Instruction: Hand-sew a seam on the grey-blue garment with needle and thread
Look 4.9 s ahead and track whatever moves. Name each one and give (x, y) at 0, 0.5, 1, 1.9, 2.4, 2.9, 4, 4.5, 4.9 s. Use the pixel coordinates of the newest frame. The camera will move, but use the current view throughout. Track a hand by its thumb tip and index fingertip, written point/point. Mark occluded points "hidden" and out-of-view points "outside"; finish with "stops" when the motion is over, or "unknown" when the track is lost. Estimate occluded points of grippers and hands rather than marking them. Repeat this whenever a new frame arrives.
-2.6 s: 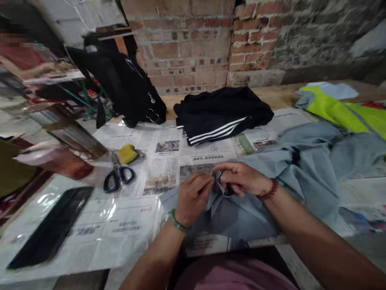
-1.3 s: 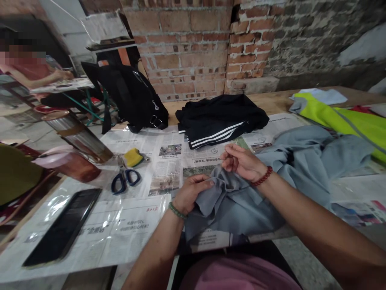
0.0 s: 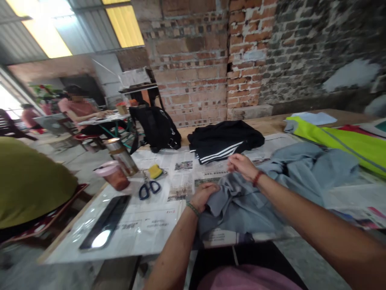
grey-blue garment: (274, 189) (275, 191) (275, 191) (275, 191) (275, 191) (275, 191) (261, 193) (258, 187) (262, 187)
sewing needle with thread: (230, 156) hidden hidden hidden hidden hidden (249, 161) (274, 129) (273, 138)
left hand: (220, 188)/(220, 191) (164, 189)/(167, 183) (119, 223)/(100, 214) (158, 279)/(158, 253) unknown
right hand: (228, 158)/(231, 160) (237, 179)/(236, 179) (237, 181)/(235, 182) (236, 181)/(235, 181) (236, 182)/(235, 181) (237, 179)/(235, 180) (251, 161)/(251, 162) (274, 131)/(277, 130) (274, 140)/(275, 139)

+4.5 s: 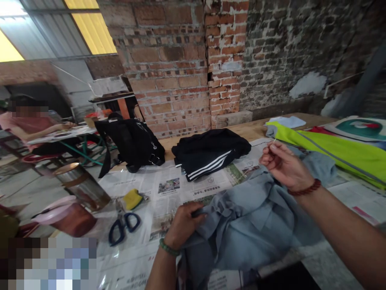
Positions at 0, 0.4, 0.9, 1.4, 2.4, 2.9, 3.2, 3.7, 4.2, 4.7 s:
grey-blue garment: (259, 209) (264, 211) (262, 210) (266, 203) (267, 203) (268, 202) (268, 204) (267, 208) (266, 206) (270, 219)
sewing needle with thread: (270, 145) (271, 155) (245, 168) (218, 205) (217, 210) (218, 208) (216, 210) (214, 212) (218, 204) (221, 176)
left hand: (203, 217)/(209, 211) (210, 218)/(215, 207) (207, 215)/(213, 218) (208, 218)/(215, 220) (209, 221)/(217, 222) (213, 221)/(221, 222) (213, 214)/(215, 216) (216, 212)/(213, 216) (217, 212)/(215, 215) (212, 211)/(209, 213)
right hand: (270, 147)/(272, 146) (272, 158)/(272, 156) (248, 169)/(246, 168) (225, 207)/(218, 209) (226, 211)/(218, 216) (222, 210)/(210, 201) (226, 200)/(216, 191) (218, 216)/(214, 213) (220, 201)/(221, 205) (221, 177)/(222, 178)

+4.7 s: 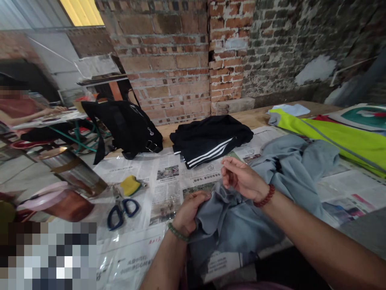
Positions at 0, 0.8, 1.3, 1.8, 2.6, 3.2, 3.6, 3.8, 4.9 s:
grey-blue garment: (271, 205) (261, 198) (266, 191) (270, 194) (270, 193) (270, 193) (270, 189) (270, 191) (262, 205)
sewing needle with thread: (223, 162) (243, 122) (217, 194) (226, 187) (219, 196) (225, 191) (216, 187) (214, 189) (215, 143)
left hand: (212, 198)/(209, 199) (208, 195)/(206, 196) (211, 194)/(210, 196) (213, 197)/(216, 198) (214, 196)/(217, 195) (210, 196)/(216, 191) (210, 196)/(217, 191) (211, 195)/(218, 192) (217, 198)/(220, 196)
right hand: (224, 163)/(224, 164) (240, 125)/(243, 123) (220, 197)/(220, 198) (227, 187)/(224, 188) (222, 199)/(222, 204) (229, 196)/(225, 192) (220, 188)/(215, 187) (216, 191)/(215, 192) (215, 146)/(215, 146)

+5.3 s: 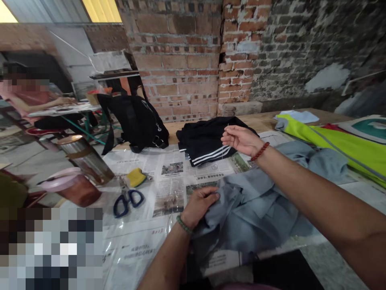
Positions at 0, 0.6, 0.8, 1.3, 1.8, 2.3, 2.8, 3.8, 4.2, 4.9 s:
grey-blue garment: (265, 201) (262, 209) (274, 196) (275, 193) (277, 190) (279, 188) (280, 189) (274, 201) (274, 193) (279, 181)
sewing needle with thread: (227, 127) (220, 163) (228, 180) (242, 169) (239, 171) (229, 180) (228, 183) (259, 156) (267, 123) (228, 185)
left hand: (221, 196)/(224, 193) (221, 196)/(224, 193) (219, 204)/(223, 198) (194, 186)/(199, 187) (226, 197)/(228, 194) (225, 193)/(227, 196) (224, 193)/(227, 195) (223, 192)/(223, 193) (224, 194)/(224, 194) (226, 196)/(227, 195)
right hand: (227, 131)/(226, 130) (219, 163)/(220, 164) (227, 181)/(227, 183) (244, 169)/(242, 170) (241, 172)/(238, 170) (236, 182)/(227, 182) (234, 185)/(227, 183) (260, 157)/(259, 156) (269, 123)/(268, 122) (237, 184)/(228, 188)

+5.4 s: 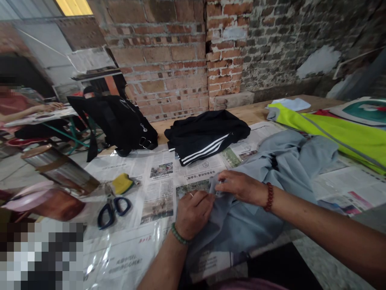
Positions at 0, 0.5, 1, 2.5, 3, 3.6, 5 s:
grey-blue garment: (268, 179) (269, 180) (267, 185) (263, 201) (261, 201) (266, 189) (263, 194)
sewing needle with thread: (215, 188) (213, 185) (221, 181) (213, 151) (211, 150) (220, 177) (214, 204)
left hand: (212, 200)/(215, 199) (212, 200)/(215, 201) (207, 193)/(208, 196) (208, 197)/(206, 198) (208, 196)/(206, 198) (212, 199)/(210, 201) (206, 197)/(206, 196)
right hand: (227, 186)/(215, 194) (217, 185)/(202, 182) (224, 183)/(215, 178) (213, 152)/(214, 152) (211, 151)/(211, 152) (222, 176)/(219, 176) (216, 204)/(215, 210)

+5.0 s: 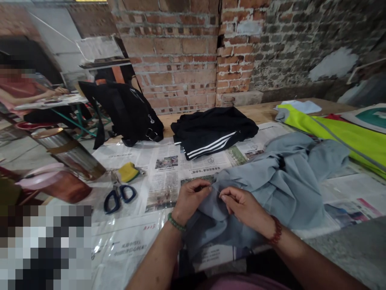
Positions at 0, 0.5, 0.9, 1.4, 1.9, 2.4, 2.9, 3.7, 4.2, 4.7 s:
grey-blue garment: (271, 190) (274, 190) (273, 190) (275, 187) (273, 187) (275, 187) (277, 184) (274, 185) stops
sewing needle with thread: (220, 197) (218, 194) (221, 186) (217, 184) (219, 175) (221, 169) (215, 172) (216, 181) (227, 171) (218, 178)
left hand: (213, 189)/(212, 188) (213, 190)/(216, 189) (214, 190)/(219, 190) (215, 190)/(220, 190) (219, 192)/(218, 194) (220, 197)/(219, 198) (219, 196)/(217, 198) (220, 196)/(218, 197) (218, 192)/(216, 194) (218, 194)/(217, 194)
right hand: (222, 197)/(221, 202) (220, 194)/(220, 201) (225, 187)/(223, 185) (218, 187)/(215, 185) (218, 175)/(220, 180) (222, 171)/(220, 168) (223, 176)/(214, 177) (220, 182)/(211, 181) (231, 172)/(225, 169) (224, 181)/(217, 182)

